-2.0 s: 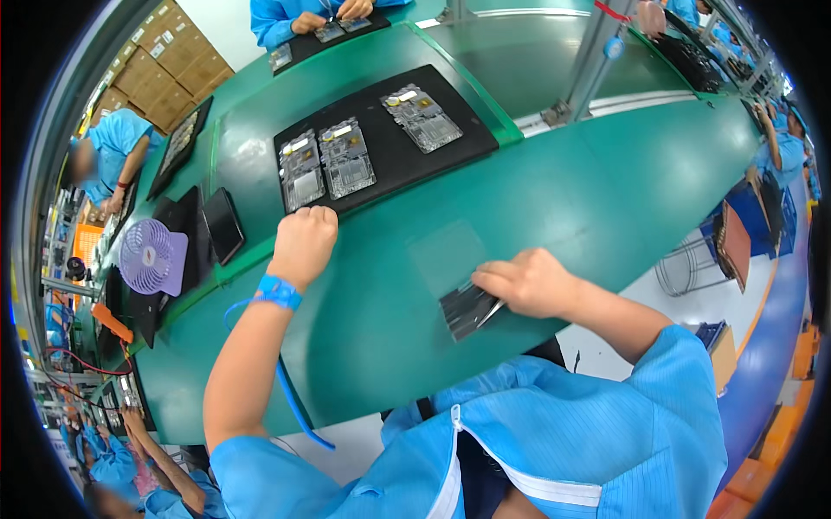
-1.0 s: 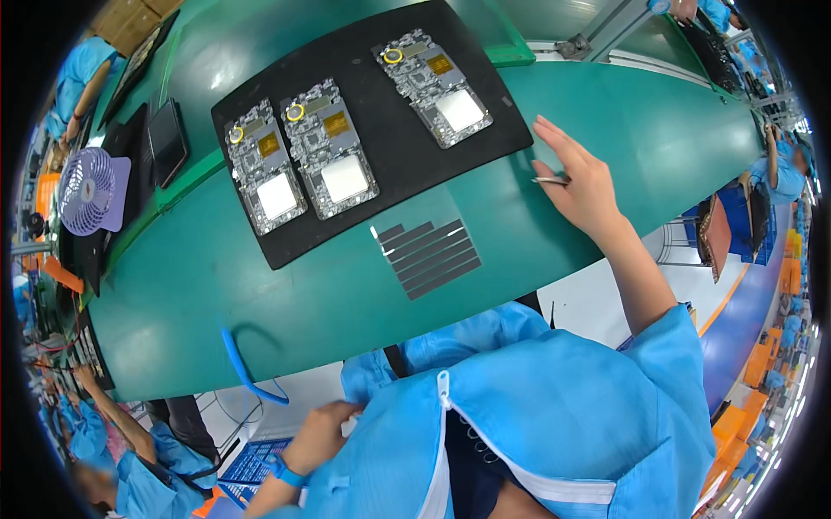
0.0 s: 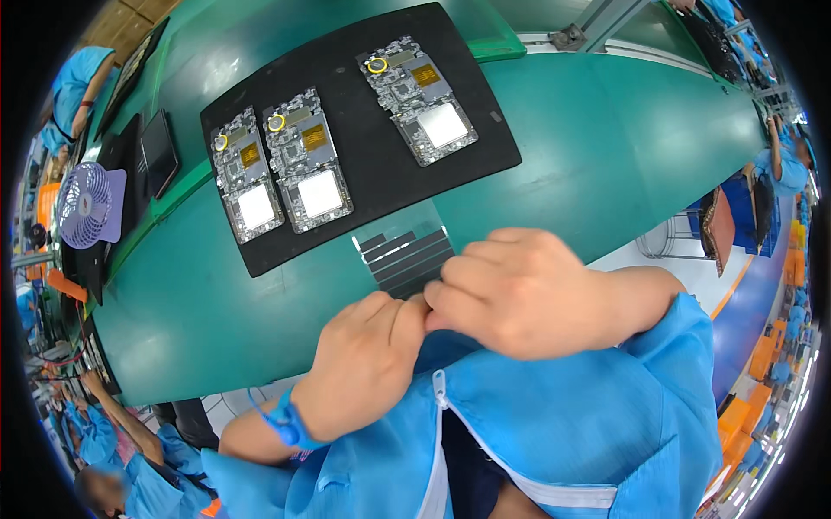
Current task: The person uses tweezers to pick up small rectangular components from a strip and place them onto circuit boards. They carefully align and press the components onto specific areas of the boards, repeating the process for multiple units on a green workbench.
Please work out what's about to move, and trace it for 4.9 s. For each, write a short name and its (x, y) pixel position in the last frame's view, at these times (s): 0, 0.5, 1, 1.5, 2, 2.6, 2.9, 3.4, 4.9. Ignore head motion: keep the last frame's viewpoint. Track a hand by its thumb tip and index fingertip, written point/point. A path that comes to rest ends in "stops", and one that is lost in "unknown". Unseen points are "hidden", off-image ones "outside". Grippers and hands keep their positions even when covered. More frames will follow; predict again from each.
metal tweezers: (517, 199) (480, 193) (439, 207) (436, 208) (477, 129) (469, 84) (471, 84) hidden (485, 94)
small black rectangular pad: hidden hidden (388, 245) (386, 245) (414, 171) (418, 125) (421, 126) hidden (417, 120)
left hand: (424, 330)/(420, 308) (409, 298)/(395, 257) (410, 304)/(396, 264) (408, 304)/(393, 262) (404, 294)/(393, 250) (436, 188)/(430, 146) (436, 180)/(426, 149) unknown
right hand: (455, 316)/(464, 296) (478, 182)/(478, 184) (423, 208)/(433, 207) (421, 209)/(426, 202) (474, 111)/(472, 104) (465, 66)/(471, 67) (465, 67)/(473, 69) unknown

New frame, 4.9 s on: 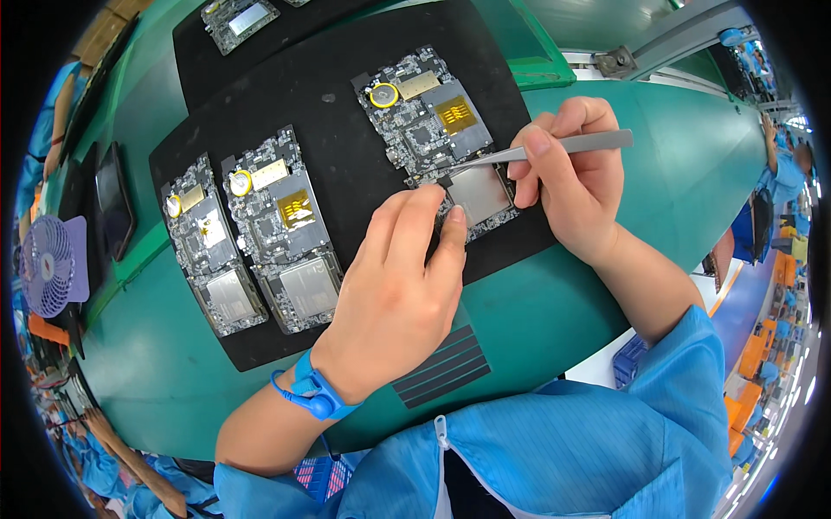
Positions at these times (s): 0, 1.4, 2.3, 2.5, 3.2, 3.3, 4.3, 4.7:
metal tweezers: (541, 151) (466, 315) (464, 314) (455, 292) (383, 222) (380, 221) (381, 261) (379, 281)
small black rectangular pad: hidden (393, 330) (392, 334) (373, 313) (319, 262) (317, 262) (303, 269) (303, 269)
left hand: (445, 262)/(462, 216) (400, 385)/(396, 364) (403, 386)/(400, 364) (388, 394)/(382, 368) (347, 337)/(332, 301) stops
right hand: (532, 139)/(550, 125) (450, 318)/(468, 300) (456, 305)/(471, 289) (460, 275)/(473, 258) (374, 203)/(398, 188) (370, 202)/(394, 188) (371, 258)/(393, 233) (353, 279)/(369, 269)

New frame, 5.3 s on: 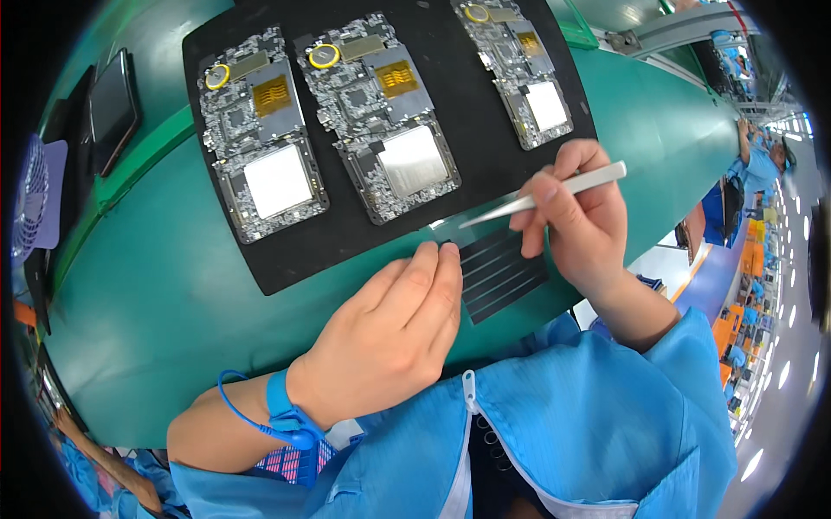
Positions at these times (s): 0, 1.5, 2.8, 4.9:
black tray with three circuit boards: (401, 117) (401, 117) (401, 117) (608, 159)
metal tweezers: (544, 196) (370, 100) (372, 111) (698, 189)
small black rectangular pad: (448, 244) (274, 165) (293, 173) (579, 167)
left hand: (435, 310)/(448, 273) (363, 279)/(319, 209) (370, 281)/(325, 216) (563, 173)/(547, 164)
right hand: (545, 182)/(557, 172) (363, 75)/(380, 73) (356, 101)/(377, 84) (679, 181)/(674, 177)

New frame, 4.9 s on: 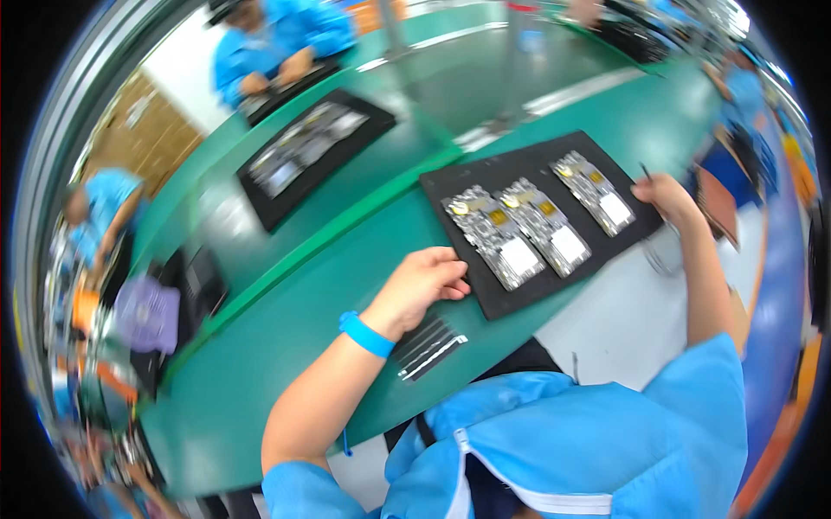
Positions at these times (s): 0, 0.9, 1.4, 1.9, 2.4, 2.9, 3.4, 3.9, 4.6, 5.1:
black tray with three circuit boards: (543, 221) (558, 191) (566, 185) stops
black tray with three circuit boards: (313, 153) (306, 230) (336, 293) stops
metal tweezers: (648, 176) (505, 261) (414, 321) (414, 317) (415, 315) (415, 315) (396, 217) (393, 225) (392, 225) (395, 240)
small black rectangular pad: hidden hidden (357, 346) (357, 346) (357, 346) (360, 344) (354, 260) stops
left hand: (450, 267)/(454, 264) (277, 299)/(282, 285) (348, 385)/(350, 363) (383, 388)/(379, 359) (383, 386)/(379, 361) (385, 386)/(380, 363) (381, 323)/(375, 301) (381, 308)/(376, 286) (378, 302)/(375, 290) (379, 311)/(376, 286)
right hand: (625, 186)/(624, 185) (511, 263)/(511, 252) (405, 297)/(410, 322) (401, 310)/(416, 310) (406, 311)/(416, 307) (407, 309)/(415, 304) (393, 199)/(393, 200) (387, 207)/(387, 207) (384, 209)/(386, 208) (393, 228)/(393, 214)

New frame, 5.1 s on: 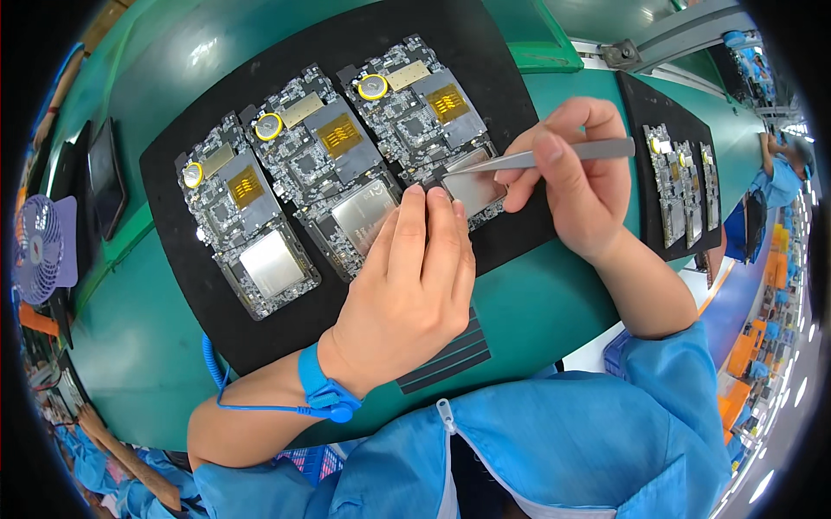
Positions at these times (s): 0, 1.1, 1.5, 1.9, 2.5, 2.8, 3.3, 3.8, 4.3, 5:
metal tweezers: (539, 158) (545, 184) (526, 219) (560, 241) (512, 303) (513, 298) (519, 282) (429, 155) (429, 158) (432, 162)
small black rectangular pad: hidden hidden hidden hidden (427, 313) (427, 314) (431, 305) (345, 207) stops
left hand: (441, 251)/(451, 212) (437, 258)/(453, 207) (446, 265)/(455, 215) (425, 361)/(425, 333) (405, 375)/(400, 367) (404, 373)/(398, 366) (400, 379)/(400, 358) (362, 299)/(350, 249) stops
right hand: (550, 140)/(548, 113) (521, 188)/(534, 166) (487, 209)/(511, 195) (555, 242)/(564, 222) (493, 300)/(514, 283) (503, 289)/(522, 276) (526, 261)/(537, 242) (426, 131)/(436, 116) (423, 139)/(437, 119) (424, 145)/(441, 123)

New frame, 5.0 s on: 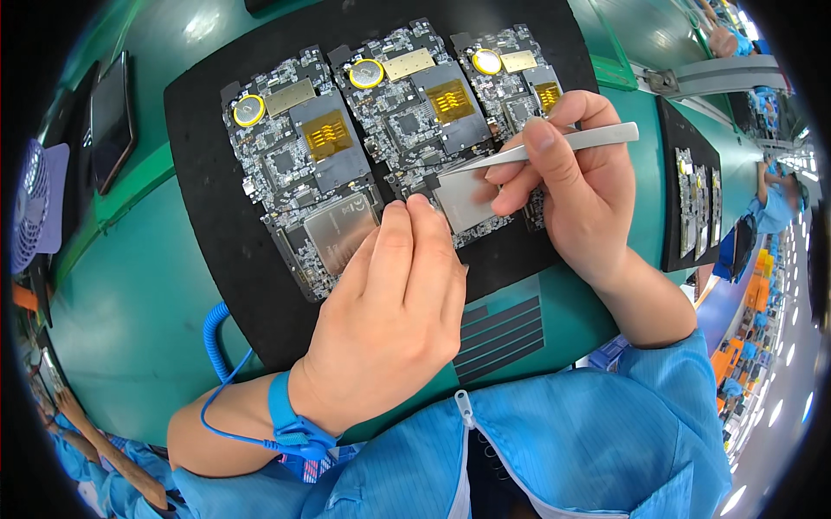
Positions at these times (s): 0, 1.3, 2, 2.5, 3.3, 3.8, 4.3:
metal tweezers: (539, 149) (590, 246) (568, 292) (578, 253) (424, 175) (425, 170) (428, 192)
small black rectangular pad: hidden (478, 311) (480, 309) (477, 280) (315, 220) (325, 211) (331, 215)
left hand: (427, 277)/(432, 226) (445, 365)/(461, 332) (450, 371)/(469, 323) (428, 379)/(449, 332) (335, 291)/(326, 245) (336, 293)/(327, 247) (340, 294)/(331, 251)
right hand: (542, 131)/(548, 114) (583, 240)/(601, 216) (568, 286)/(575, 270) (600, 229)/(597, 213) (408, 160)/(427, 133) (407, 157)/(426, 132) (417, 178)/(437, 147)

